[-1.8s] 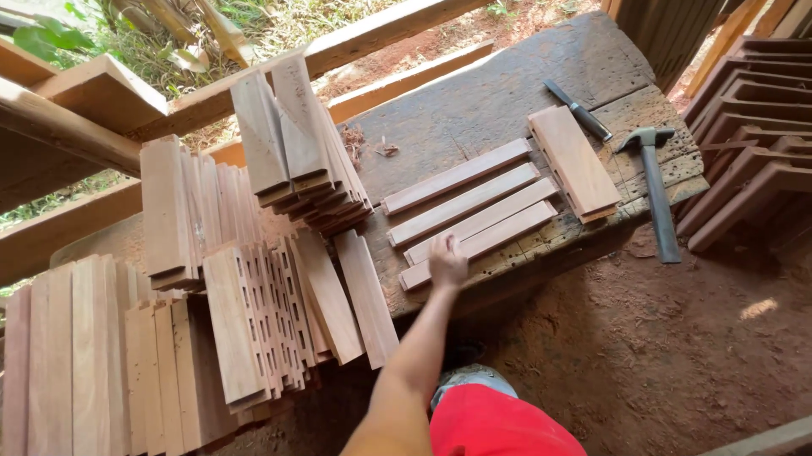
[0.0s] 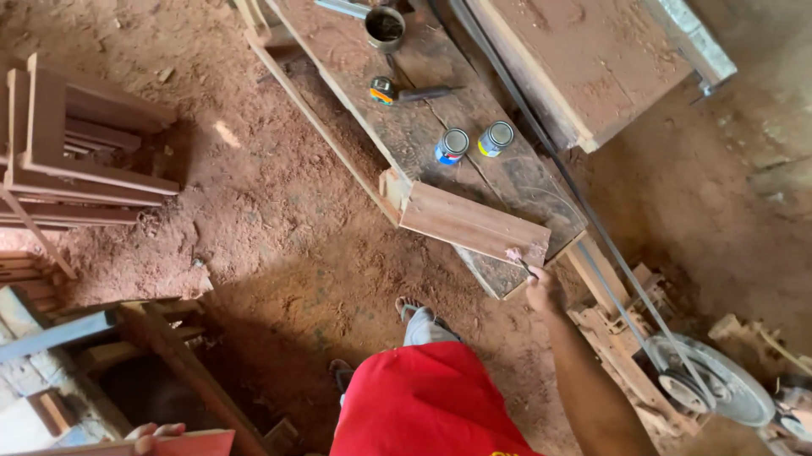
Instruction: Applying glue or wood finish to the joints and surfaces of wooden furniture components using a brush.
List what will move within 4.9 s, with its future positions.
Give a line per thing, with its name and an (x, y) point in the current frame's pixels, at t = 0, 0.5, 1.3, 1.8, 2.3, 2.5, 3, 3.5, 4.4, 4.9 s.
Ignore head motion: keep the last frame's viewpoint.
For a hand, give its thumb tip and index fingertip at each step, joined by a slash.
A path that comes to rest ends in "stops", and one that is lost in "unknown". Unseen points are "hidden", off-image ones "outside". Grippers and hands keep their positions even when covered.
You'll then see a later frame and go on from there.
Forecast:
wooden rail with tenon ends: hidden hidden (73, 447) (128, 386) (51, 445) outside (85, 431) (151, 385) (165, 375) (97, 419)
thin dark metal glue spreader: (539, 281) (528, 285) (521, 268) (378, 364) (391, 351) (394, 348) (338, 382) (357, 353) (335, 359) (371, 363)
right hand: (532, 279)/(529, 268) (516, 278)/(516, 265) (518, 268)/(511, 254) (326, 394)/(299, 392) (340, 387)/(299, 386) (332, 378)/(296, 372) (306, 410)/(271, 409) (315, 386)/(287, 402) (292, 398)/(261, 414) (313, 392)/(280, 389)

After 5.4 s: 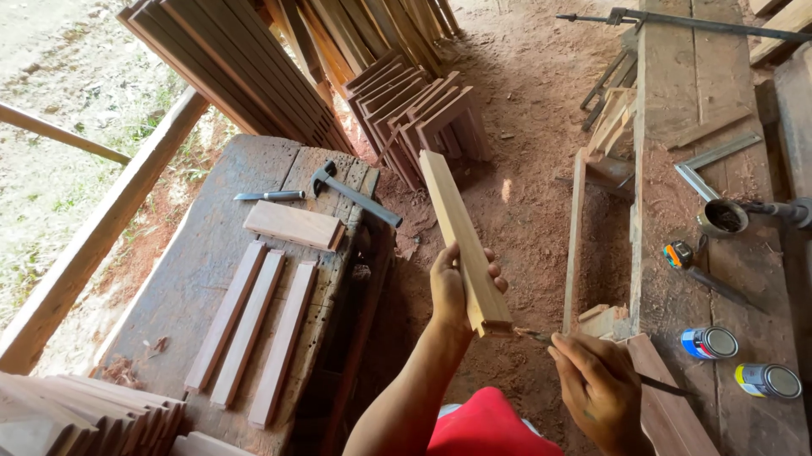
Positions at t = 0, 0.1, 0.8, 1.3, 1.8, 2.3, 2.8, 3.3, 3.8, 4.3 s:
wooden rail with tenon ends: (464, 243) (465, 242) (468, 230) (431, 207) (404, 201) (429, 243) (392, 240) (372, 213) (389, 225) (436, 240)
thin dark metal glue spreader: (606, 364) (603, 363) (621, 365) (636, 380) (619, 366) (574, 359) (600, 390) (628, 407) (629, 382) (648, 384)
left hand: (457, 242)/(483, 244) (459, 243)/(485, 245) (467, 243)/(496, 251) (455, 241)/(428, 212) (480, 259)/(479, 210) (453, 244)/(461, 238) (438, 255)/(452, 249) (461, 265)/(461, 251) (452, 255)/(450, 248) (457, 251)/(474, 256)
right hand: (553, 355)/(558, 338) (550, 355)/(555, 336) (563, 356)/(552, 337) (567, 358)/(552, 330) (594, 356)/(583, 335) (544, 344)/(547, 324) (559, 365)/(547, 347) (555, 363)/(545, 334) (566, 361)/(556, 337) (576, 357)/(565, 340)

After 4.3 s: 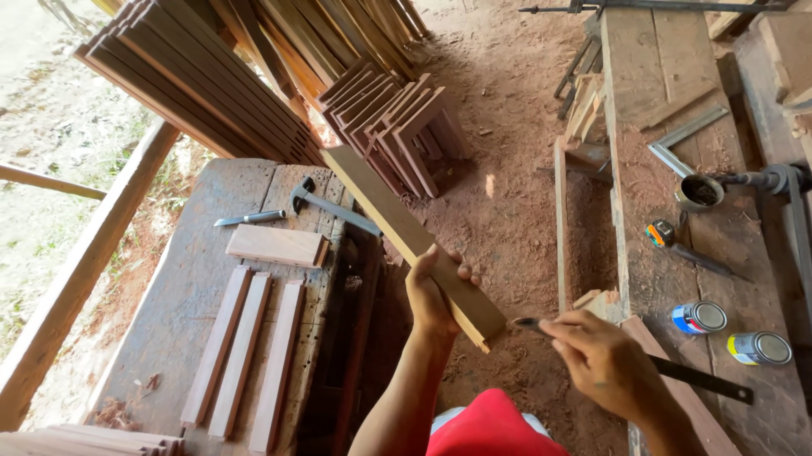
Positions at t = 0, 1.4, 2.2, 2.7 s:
wooden rail with tenon ends: (411, 244) (445, 258) (452, 255) (431, 256)
thin dark metal glue spreader: (631, 360) (585, 340) (609, 299) (590, 357)
left hand: (433, 252)/(450, 255) (439, 249)/(465, 254) (451, 250)/(474, 258) (427, 252)/(454, 255)
right hand: (561, 342)/(548, 327) (533, 338)/(532, 319) (541, 315)/(529, 307) (529, 337)/(527, 318)

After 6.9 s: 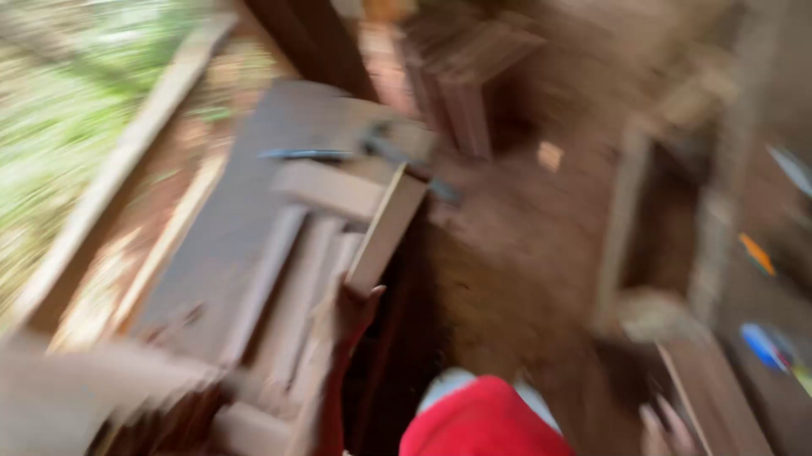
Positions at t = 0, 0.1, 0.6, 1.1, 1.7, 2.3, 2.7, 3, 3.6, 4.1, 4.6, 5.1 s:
wooden rail with tenon ends: (365, 266) (427, 290) (528, 331) (556, 350) (596, 382) (519, 399) (466, 332) (422, 273) (473, 268) (262, 247) (447, 289) (510, 377)
thin dark metal glue spreader: hidden (681, 450) outside outside outside outside (681, 417) (665, 394) (677, 370) (690, 382) (672, 386) (701, 420)
left hand: (379, 295)/(351, 280) (429, 324)/(408, 301) (523, 368)/(509, 339) (545, 387)/(533, 354) (588, 416)/(587, 379) (508, 416)/(528, 376) (473, 352)/(472, 325) (436, 275)/(425, 258) (459, 279)/(459, 256) (321, 314)/(317, 314) (458, 303)/(433, 268) (521, 373)/(541, 342)

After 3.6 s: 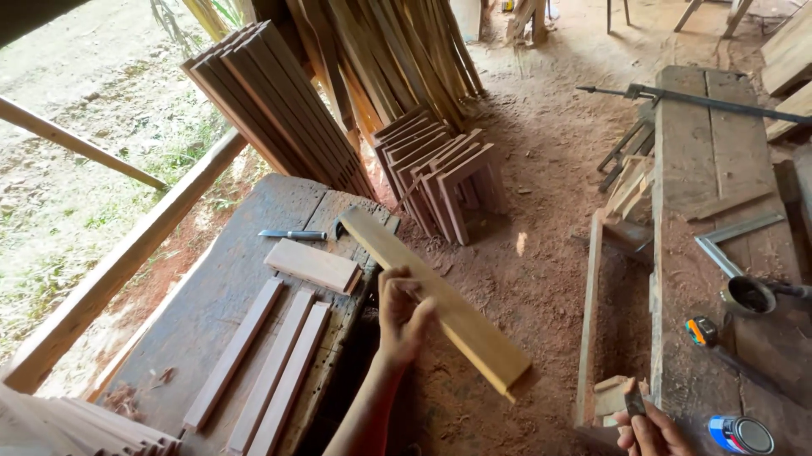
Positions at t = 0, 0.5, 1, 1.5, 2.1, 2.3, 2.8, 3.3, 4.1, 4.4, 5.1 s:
wooden rail with tenon ends: (434, 301) (253, 252) (414, 324) (469, 406) (479, 405) (477, 410) (467, 403) (470, 418) (472, 424) (470, 422) (475, 430)
thin dark metal glue spreader: (641, 415) (652, 427) (630, 426) (633, 436) (650, 445) (651, 448) outside outside outside outside (662, 443)
left hand: (423, 312)/(420, 290) (293, 309)/(289, 305) (424, 338)/(402, 304) (477, 398)/(499, 374) (486, 415)/(496, 382) (482, 415)/(497, 387) (481, 404)/(490, 374) (481, 423)/(492, 400) (484, 435)/(487, 427) (479, 429)/(483, 427) (479, 434)/(488, 432)
right hand: (639, 427)/(633, 405) (652, 439)/(645, 421) (623, 428)/(617, 406) (593, 410)/(585, 387) (594, 418)/(583, 399) (598, 421)/(588, 398) (607, 425)/(595, 409) (582, 425)/(568, 410) (572, 417)/(571, 394) (590, 427)/(593, 409) (588, 403)/(590, 389)

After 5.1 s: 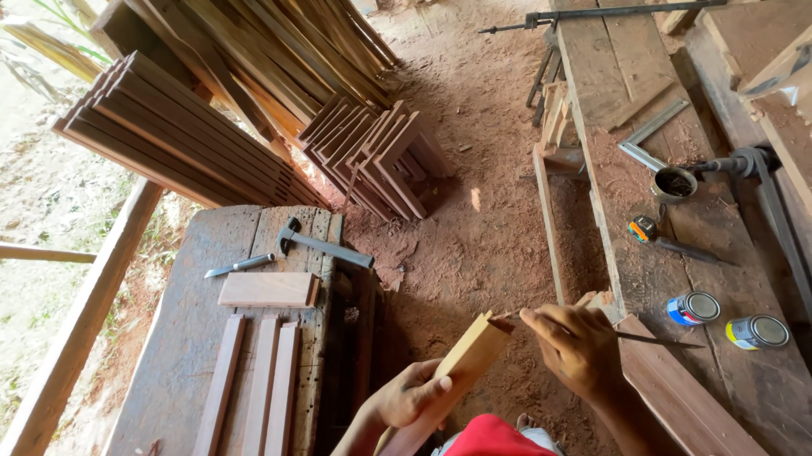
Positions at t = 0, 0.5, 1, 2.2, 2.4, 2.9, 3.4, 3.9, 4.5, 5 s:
wooden rail with tenon ends: (448, 383) (415, 347) (440, 337) (435, 351) (425, 349) (431, 358) (423, 340) (427, 362) (440, 371) (438, 378)
thin dark metal glue spreader: (603, 332) (592, 325) (569, 320) (565, 316) (576, 327) (566, 323) (581, 323) (577, 320) (578, 328) (607, 317)
left hand: (450, 385)/(463, 380) (427, 335)/(428, 302) (438, 320)/(457, 307) (445, 343)/(458, 305) (440, 337)/(449, 302) (442, 350)/(453, 311) (438, 336)/(437, 299) (446, 363)/(459, 321) (449, 362)/(463, 337) (448, 370)/(461, 357)
right hand: (537, 321)/(533, 308) (577, 328)/(585, 304) (537, 313)/(524, 297) (520, 310)/(507, 300) (521, 326)/(514, 315) (527, 314)/(512, 304) (545, 320)/(531, 304) (528, 321)/(511, 310) (527, 325)/(522, 308) (544, 312)/(540, 293)

